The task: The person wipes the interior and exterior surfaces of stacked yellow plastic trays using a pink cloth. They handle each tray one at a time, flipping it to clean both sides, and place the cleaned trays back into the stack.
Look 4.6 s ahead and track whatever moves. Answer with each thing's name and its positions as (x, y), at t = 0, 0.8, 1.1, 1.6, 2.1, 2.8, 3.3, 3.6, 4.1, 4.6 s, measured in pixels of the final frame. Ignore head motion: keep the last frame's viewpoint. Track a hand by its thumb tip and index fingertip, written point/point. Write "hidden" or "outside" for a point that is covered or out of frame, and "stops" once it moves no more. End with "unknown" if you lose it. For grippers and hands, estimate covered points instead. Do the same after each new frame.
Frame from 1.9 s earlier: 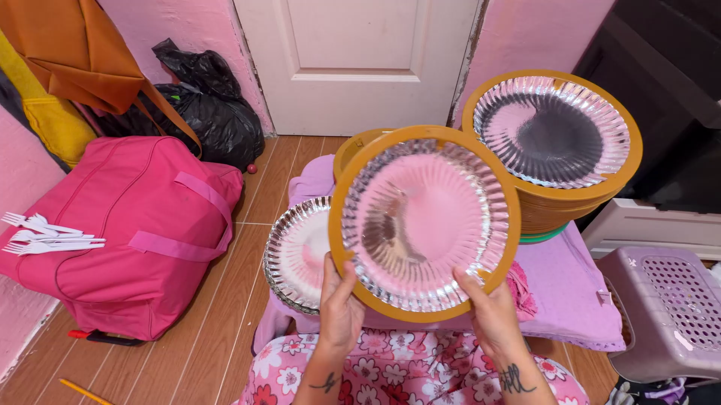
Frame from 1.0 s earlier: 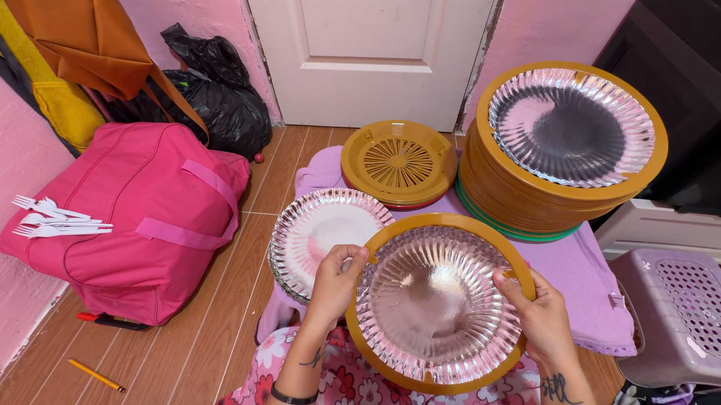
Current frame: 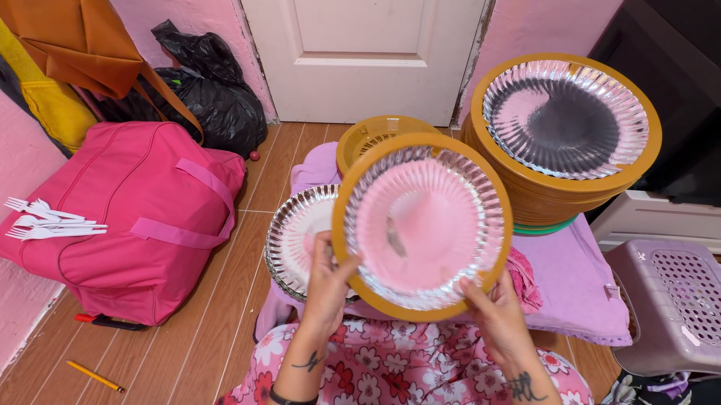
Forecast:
yellow plastic tray: (422, 227) (431, 299) (427, 303) (422, 306) (415, 238) (420, 293) (420, 291) (390, 248) (393, 249) (424, 254)
silver foil plate: (424, 227) (421, 300) (420, 305) (413, 309) (412, 242) (406, 293) (420, 311) (444, 276) (385, 257) (403, 271)
pink cloth: (523, 280) (523, 280) (523, 280) (523, 280) (523, 280) hidden hidden hidden (485, 258) (425, 222)
left hand: (360, 256)/(347, 236) (362, 238)/(374, 246) (357, 242)/(372, 256) (369, 260)/(370, 243) (355, 250)/(348, 220) (361, 248)/(368, 240) (350, 247)/(374, 239) (316, 235)/(338, 234) (332, 245)/(342, 239) (378, 266)/(386, 259)
right hand: (469, 282)/(479, 256) (488, 279)/(493, 258) (483, 281)/(488, 262) (480, 276)/(481, 257) (482, 278)/(489, 252) (494, 276)/(500, 246) (492, 271)/(496, 263) (529, 266)/(532, 267) (477, 279)/(498, 242) (440, 237)/(456, 200)

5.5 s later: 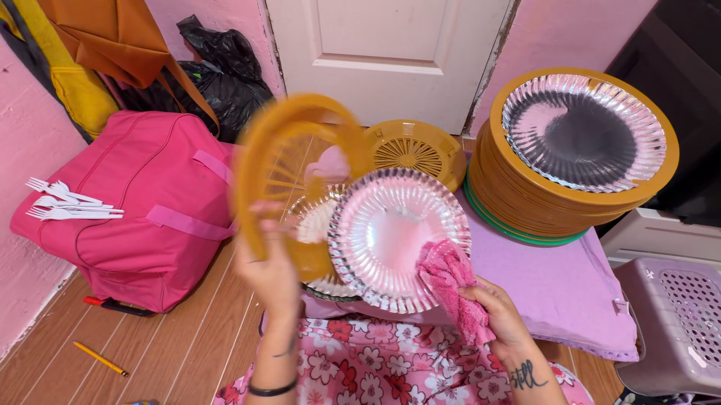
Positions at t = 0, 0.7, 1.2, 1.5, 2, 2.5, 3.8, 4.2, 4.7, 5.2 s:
yellow plastic tray: (302, 186) (357, 182) (478, 277) (477, 268) (475, 270) (415, 214) (396, 198) (363, 197) (403, 191) (386, 197)
silver foil plate: (399, 240) (353, 242) stops
pink cloth: (453, 286) (482, 275) (537, 212) (508, 193) (505, 194) (431, 268) (459, 268) (445, 273) (443, 267) (434, 269)
left hand: (268, 220)/(265, 206) (283, 202)/(287, 187) (419, 263)/(427, 245) (400, 255)/(419, 247) (396, 256)/(413, 241) (325, 236)/(363, 222) (307, 239)/(348, 214) (388, 265)/(408, 249) (357, 248)/(392, 233) (351, 252)/(379, 229)
right hand: (463, 291)/(450, 278) (492, 272)/(498, 250) (488, 225)/(504, 199) (454, 229)/(460, 199) (440, 227)/(436, 200) (404, 298)/(397, 267) (438, 295)/(430, 261) (407, 302)/(411, 271) (421, 297)/(416, 260) (418, 303)/(408, 263)

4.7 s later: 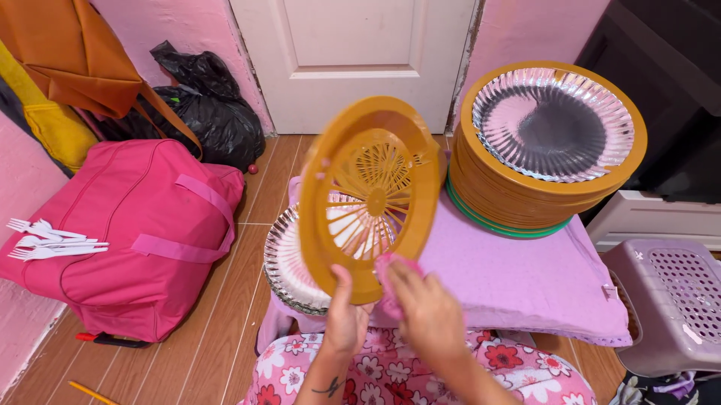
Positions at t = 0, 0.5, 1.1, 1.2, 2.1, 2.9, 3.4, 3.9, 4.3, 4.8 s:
yellow plastic tray: (373, 200) (357, 208) (355, 216) (362, 203) (365, 207) (366, 216) (373, 209) (370, 215) (420, 197) (413, 252)
pink cloth: (395, 281) (392, 283) (378, 298) (376, 299) (408, 282) (405, 287) (379, 304) (413, 283) (483, 299) (512, 232)
left hand: (332, 263)/(368, 243) (326, 267)/(355, 241) (341, 262)/(381, 251) (324, 263)/(368, 248) (398, 276)/(400, 261) (320, 270)/(365, 256) (341, 268)/(380, 263) (343, 270)/(375, 250) (318, 235)/(315, 215) (336, 254)/(347, 232)
right hand: (403, 305)/(394, 268) (402, 311)/(387, 272) (380, 320)/(371, 286) (383, 319)/(368, 289) (408, 295)/(406, 275) (412, 312)/(400, 277) (389, 327)/(380, 292) (413, 311)/(407, 274) (497, 252)/(481, 253) (518, 235)/(515, 210)

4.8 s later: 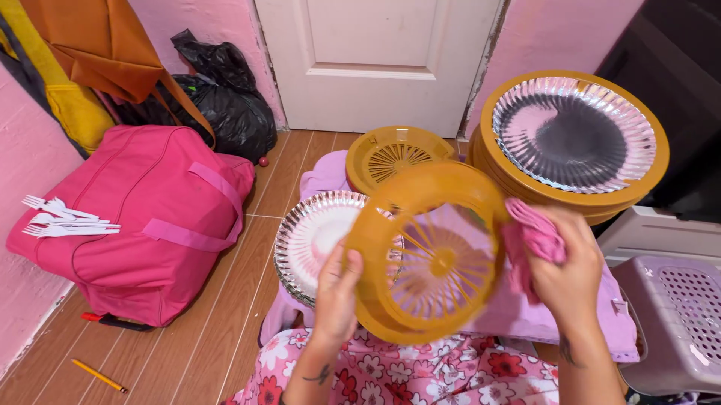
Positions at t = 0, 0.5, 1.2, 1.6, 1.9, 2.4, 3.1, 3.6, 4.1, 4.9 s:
yellow plastic tray: (430, 254) (446, 269) (388, 213) (374, 218) (383, 220) (430, 271) (420, 252) (404, 230) (414, 232) (448, 271)
pink cloth: (532, 241) (455, 196) (426, 293) (455, 273) (444, 286) (477, 210) (391, 286) (472, 250) (450, 247) (469, 200)
left hand: (355, 251)/(365, 230) (380, 259)/(392, 238) (313, 237)/(326, 219) (299, 244)/(312, 227) (304, 244)/(320, 230) (356, 267)/(374, 256) (330, 250)/(365, 245) (324, 240)/(339, 221) (337, 247)/(354, 229) (386, 266)/(405, 258)
right hand: (537, 244)/(536, 219) (441, 206)/(431, 182) (398, 320)/(388, 290) (446, 289)/(442, 264) (448, 296)/(455, 258) (471, 224)/(469, 196) (365, 323)/(351, 289) (472, 273)/(467, 232) (441, 271)/(438, 235) (461, 216)/(454, 195)

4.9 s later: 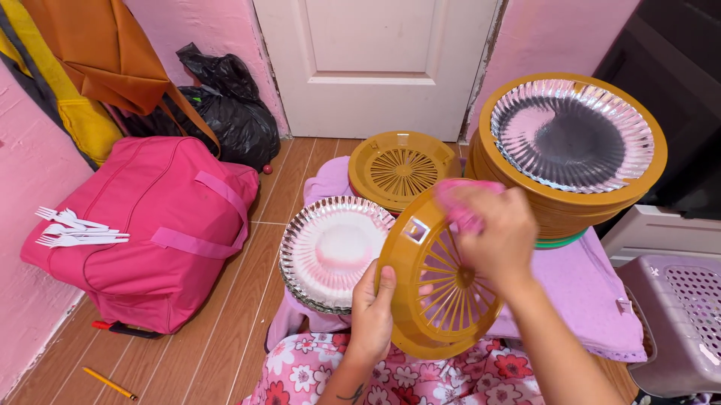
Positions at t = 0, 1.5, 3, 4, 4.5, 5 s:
yellow plastic tray: (447, 272) (441, 277) (363, 195) (405, 165) stops
pink cloth: (465, 201) (471, 215) (397, 270) (499, 272) stops
left hand: (386, 268)/(405, 261) (364, 270)/(389, 265) (324, 256)/(350, 232) (379, 166)/(346, 163) (431, 150)/(417, 155) (511, 149)/(480, 123)
right hand: (458, 217)/(450, 197) (472, 231)/(472, 202) (402, 295)/(389, 262) (504, 269)/(509, 251) stops

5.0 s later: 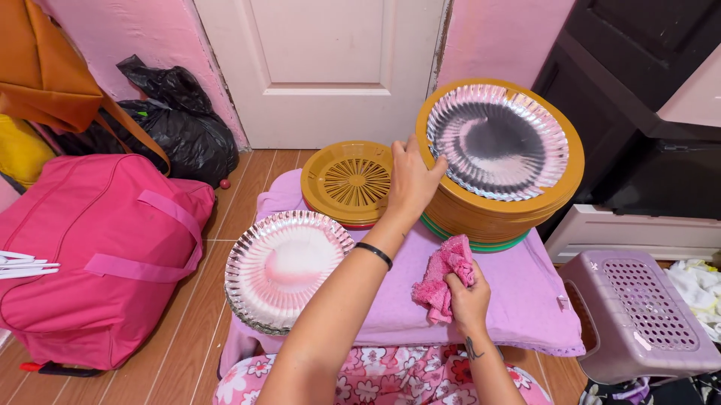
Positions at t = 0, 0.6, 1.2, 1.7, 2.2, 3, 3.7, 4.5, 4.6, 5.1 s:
pink cloth: (444, 278) (481, 264) (351, 244) (406, 246) (404, 254) (361, 301) hidden hidden (422, 243) hidden
yellow plastic tray: (500, 145) (337, 221) (375, 282) (369, 281) (344, 272) (317, 258) (360, 244) (422, 336) (424, 337) (415, 334)
silver foil plate: (498, 142) (339, 221) (376, 282) (369, 281) (347, 272) (320, 257) (361, 242) (421, 338) (423, 339) (415, 338)
left hand: (444, 157)/(414, 133) (252, 241)/(274, 218) (301, 279)/(320, 258) (303, 283)/(322, 264) (279, 282)/(300, 265) (238, 271)/(262, 247) (288, 284)/(284, 258) (342, 297)/(352, 303) (343, 297)/(352, 306) (330, 296)/(352, 307)
right hand: (449, 274)/(455, 256) (484, 258)/(506, 245) (345, 263)/(341, 239) (406, 254)/(406, 225) (409, 273)/(405, 250) (367, 331)/(353, 305) (422, 271)/(445, 239) (465, 294)/(467, 266) (463, 295)/(464, 267) (457, 288)/(457, 258)

